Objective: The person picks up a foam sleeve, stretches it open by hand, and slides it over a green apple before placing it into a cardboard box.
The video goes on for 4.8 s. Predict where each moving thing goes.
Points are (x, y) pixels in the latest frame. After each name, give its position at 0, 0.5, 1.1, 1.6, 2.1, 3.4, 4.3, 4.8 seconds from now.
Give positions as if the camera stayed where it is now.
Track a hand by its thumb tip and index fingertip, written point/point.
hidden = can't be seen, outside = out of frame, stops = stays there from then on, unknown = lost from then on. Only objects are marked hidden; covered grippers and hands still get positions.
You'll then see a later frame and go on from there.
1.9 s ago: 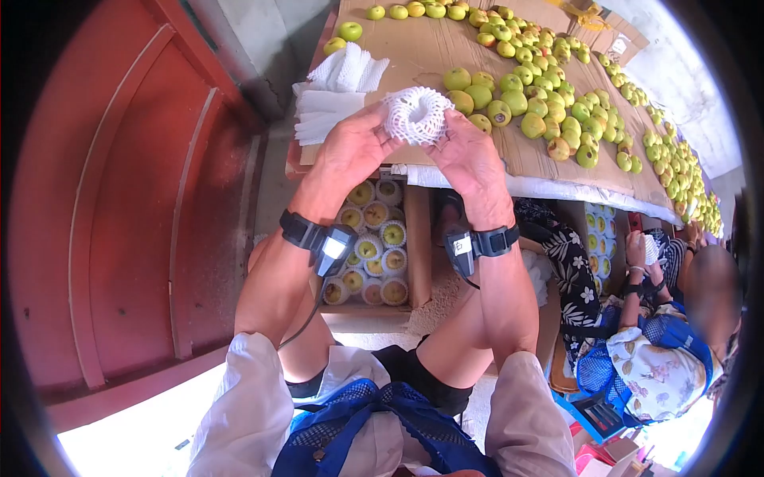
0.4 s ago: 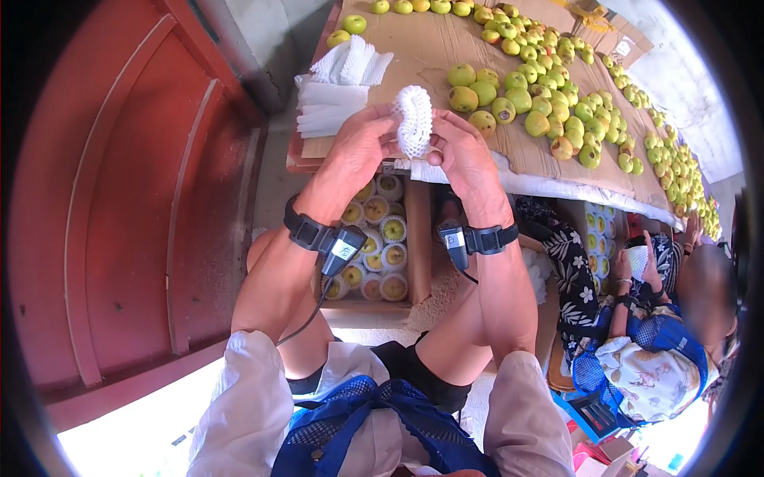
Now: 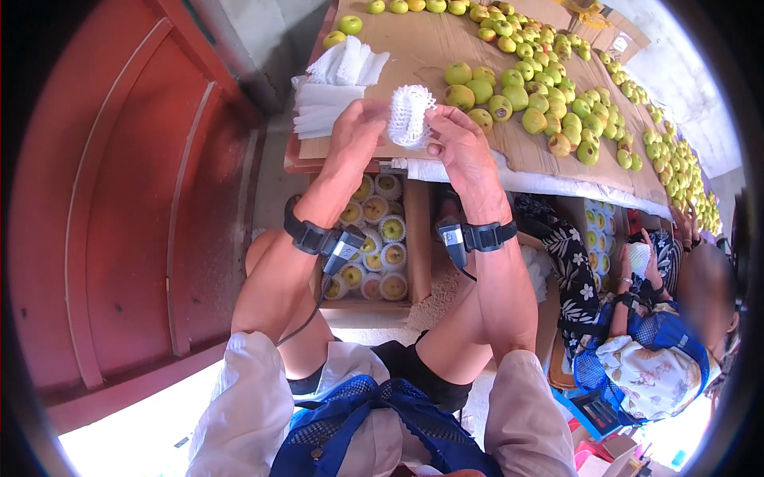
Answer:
white foam net sleeve: (411, 116) (407, 114) (373, 104) (384, 105) (403, 111) (366, 110) (354, 101) (356, 99)
green apple: (479, 120) (479, 120) (479, 120) (479, 120) (479, 120) (478, 120) (458, 105) (440, 127)
left hand: (386, 113)/(390, 107) (394, 117)/(392, 101) (372, 93)/(375, 70) (381, 103)/(382, 81) (384, 113)/(384, 97) (342, 93)/(355, 81) (328, 85)/(345, 76) (329, 84)/(345, 74)
right hand: (433, 113)/(431, 114) (427, 116)/(427, 116) (415, 116)/(413, 102) (394, 125)/(401, 113) (434, 109)/(426, 104) (477, 124)/(493, 120) (481, 103)/(462, 102) (438, 124)/(440, 127)

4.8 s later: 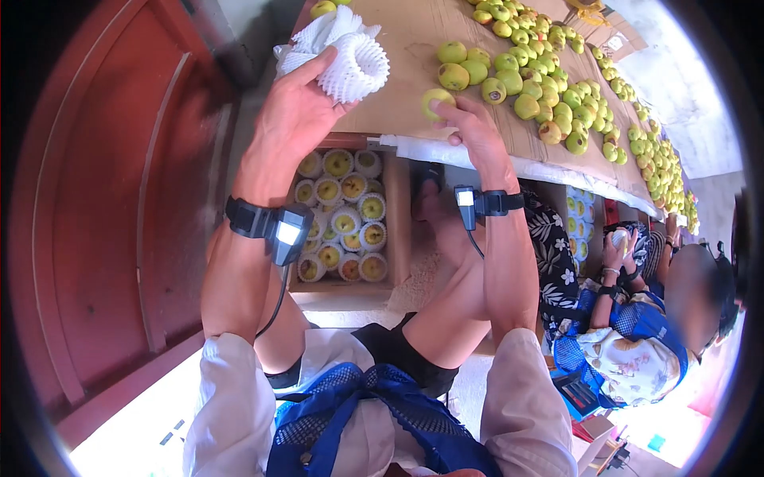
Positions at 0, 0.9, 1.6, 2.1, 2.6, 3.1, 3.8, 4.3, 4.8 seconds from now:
white foam net sleeve: (355, 68) (373, 72) (424, 91) (433, 98) (443, 98) (434, 108) (426, 116) (431, 110) (435, 108)
left hand: (327, 49)/(343, 40) (349, 53)/(360, 39) (401, 72)/(422, 63) (410, 74)/(431, 70) (420, 75)/(438, 71) (416, 92)/(416, 98) (407, 94)/(407, 98) (406, 88)/(411, 93) (409, 87)/(414, 90)
right hand: (436, 101)/(436, 105) (432, 105)/(434, 112) (464, 75)/(437, 77) (471, 80)/(442, 85) (481, 80)/(459, 83) (455, 93)/(448, 100) (446, 94)/(445, 104) (460, 88)/(449, 98) (469, 87)/(457, 95)

